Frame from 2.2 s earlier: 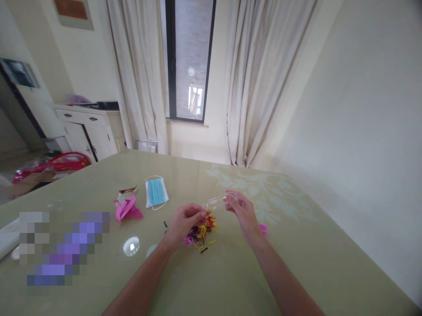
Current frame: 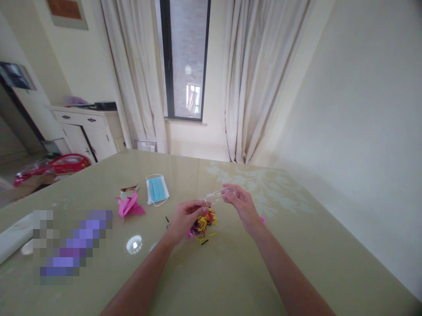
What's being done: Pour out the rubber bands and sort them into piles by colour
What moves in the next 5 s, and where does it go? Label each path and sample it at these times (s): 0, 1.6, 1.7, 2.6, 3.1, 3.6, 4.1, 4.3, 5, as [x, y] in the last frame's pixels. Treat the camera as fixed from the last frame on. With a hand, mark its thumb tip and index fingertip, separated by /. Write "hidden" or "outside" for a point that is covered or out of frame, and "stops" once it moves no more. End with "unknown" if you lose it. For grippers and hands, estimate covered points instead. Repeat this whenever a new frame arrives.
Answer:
clear plastic bottle: [216, 197] [265, 215] [269, 217] [293, 219] [290, 213] stops
pink bottle lid: [263, 220] [263, 220] [263, 220] [263, 220] [259, 223] [273, 231] [299, 235] stops
pile of colourful rubber bands: [202, 224] [202, 224] [202, 224] [202, 224] [202, 220] [203, 215] [197, 219] [197, 220] [196, 216]
left hand: [209, 209]/[210, 206] [217, 180]/[215, 175] unknown
right hand: [225, 191]/[222, 186] [272, 223]/[263, 213] [276, 220]/[266, 211] [279, 220]/[285, 217] [260, 220]/[259, 213] [269, 231]/[271, 230] [293, 233]/[294, 231] [293, 234]/[295, 232] [199, 229]/[201, 207]

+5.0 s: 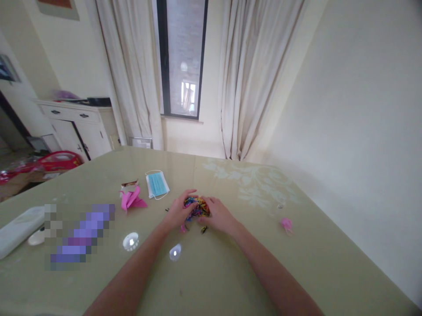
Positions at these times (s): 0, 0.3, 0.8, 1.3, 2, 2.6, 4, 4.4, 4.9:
left hand: [194, 203]/[196, 192] [190, 210]/[195, 202] [188, 203]/[191, 192] [196, 208]/[197, 203] [192, 193]/[191, 190] [194, 207]/[194, 195] [190, 220]/[189, 197] [197, 212]/[197, 200] [194, 197]/[198, 194]
right hand: [199, 219]/[200, 200] [198, 207]/[193, 203] [201, 195]/[196, 193] [197, 213]/[193, 201] [202, 193]/[200, 193] [202, 207]/[198, 198] [198, 219]/[199, 197] [195, 219]/[200, 202] [203, 204]/[198, 198]

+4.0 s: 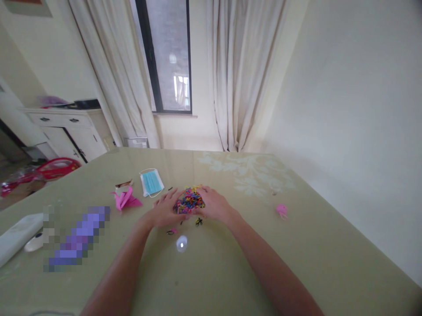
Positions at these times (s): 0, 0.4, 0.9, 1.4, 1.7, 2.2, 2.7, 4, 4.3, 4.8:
pile of colourful rubber bands: [189, 201] [193, 200] [192, 198] [191, 203] [191, 203] [191, 203] [191, 203] [206, 206] [205, 211] [208, 209]
blue face mask: [152, 182] [152, 182] [152, 182] [152, 182] [149, 179] [146, 177] [141, 175] [128, 177] stops
pink origami crane: [126, 199] [126, 199] [126, 199] [126, 199] [126, 199] [126, 199] [117, 198] stops
small brown packet: [123, 184] [123, 184] [123, 184] [123, 184] [123, 184] [123, 184] [122, 183] [104, 187] stops
left hand: [186, 214]/[185, 192] [193, 205]/[193, 194] [189, 191]/[193, 188] [170, 195]/[176, 189] [155, 193]/[156, 184] [155, 190]/[156, 185] [150, 184]/[150, 183] [208, 205]/[211, 195] [204, 201]/[208, 194] [208, 212]/[210, 207]
right hand: [193, 212]/[194, 191] [192, 212]/[196, 196] [198, 197]/[193, 192] [203, 195]/[198, 191] [203, 197]/[199, 193] [206, 195]/[201, 192] [206, 196]/[202, 192] [212, 202]/[209, 198] [216, 203]/[211, 202] [211, 214]/[207, 203]

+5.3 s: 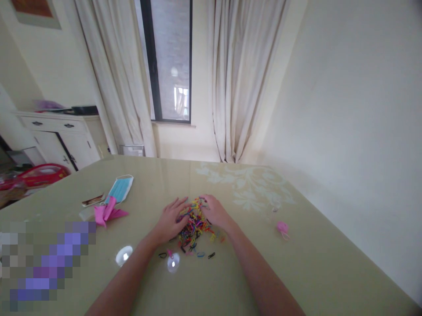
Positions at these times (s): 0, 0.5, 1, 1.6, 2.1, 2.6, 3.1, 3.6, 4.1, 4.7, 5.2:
pile of colourful rubber bands: [194, 225] [195, 226] [199, 228] [187, 223] [189, 222] [189, 225] [190, 222] [195, 227] [184, 230] [187, 231] [190, 230]
left hand: [189, 217]/[192, 206] [197, 225]/[199, 220] [197, 249]/[199, 214] [184, 209]/[187, 204] [196, 229]/[196, 209] [192, 215]/[195, 205] [194, 227]/[191, 217] [205, 240]/[204, 219] [189, 230]/[194, 218] [179, 255]/[192, 219] [180, 266]/[193, 216]
right hand: [200, 206]/[197, 198] [200, 220]/[194, 216] [204, 240]/[203, 217] [201, 204]/[196, 201] [206, 195]/[202, 193] [207, 195]/[202, 196] [192, 211]/[187, 212] [208, 239]/[208, 216] [201, 228]/[195, 223] [197, 244]/[195, 247] [203, 243]/[202, 225]

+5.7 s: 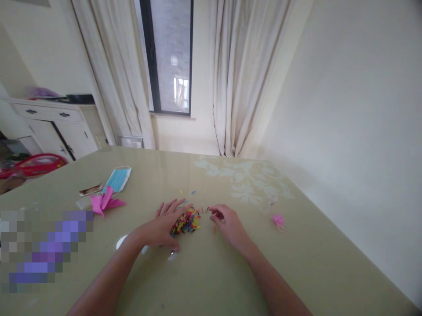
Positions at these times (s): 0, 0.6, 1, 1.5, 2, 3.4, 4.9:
pile of colourful rubber bands: [187, 221] [170, 217] [169, 217] [176, 218] [166, 221] stops
orange rubber band: [206, 210] [207, 218] [219, 215] [239, 207] [236, 208] hidden [229, 204]
black rubber band: hidden [207, 209] [207, 209] [207, 209] [207, 209] [213, 207] [230, 213]
left hand: [177, 250]/[191, 207] [201, 220]/[204, 216] [198, 219]/[202, 212] [194, 210]/[196, 207] [206, 212]/[206, 211] [197, 201]/[202, 200] [194, 215]/[194, 216]
right hand: [211, 218]/[206, 212] [207, 219]/[205, 223] [217, 212]/[217, 217] [240, 208]/[238, 212] [239, 210]/[236, 215] [214, 209]/[211, 210] [233, 216]/[233, 219]

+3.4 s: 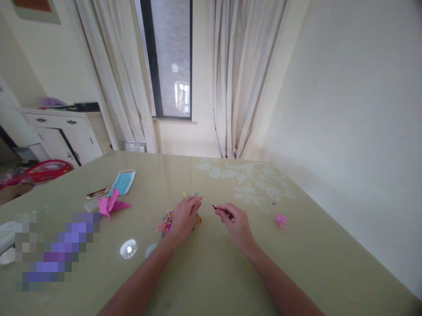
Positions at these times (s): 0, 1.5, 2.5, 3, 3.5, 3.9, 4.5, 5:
pile of colourful rubber bands: [171, 223] [171, 223] [171, 223] [171, 223] [171, 223] [190, 220] stops
black rubber band: [215, 207] [232, 214] hidden hidden [235, 213] stops
pink rubber band: hidden [212, 208] [216, 205] [242, 202] [240, 225] [238, 227] hidden hidden
left hand: [199, 203]/[204, 201] [197, 216]/[197, 218] [196, 217]/[201, 219] [197, 218]/[202, 218] [197, 214]/[201, 216] [194, 207]/[198, 208] [185, 211]/[190, 211] [186, 212]/[190, 213]
right hand: [216, 209]/[213, 211] [236, 217]/[236, 220] [216, 204]/[216, 209] [243, 204]/[240, 208] [241, 225]/[241, 228] [241, 226]/[238, 230] [205, 218]/[203, 220] [210, 214]/[211, 220]

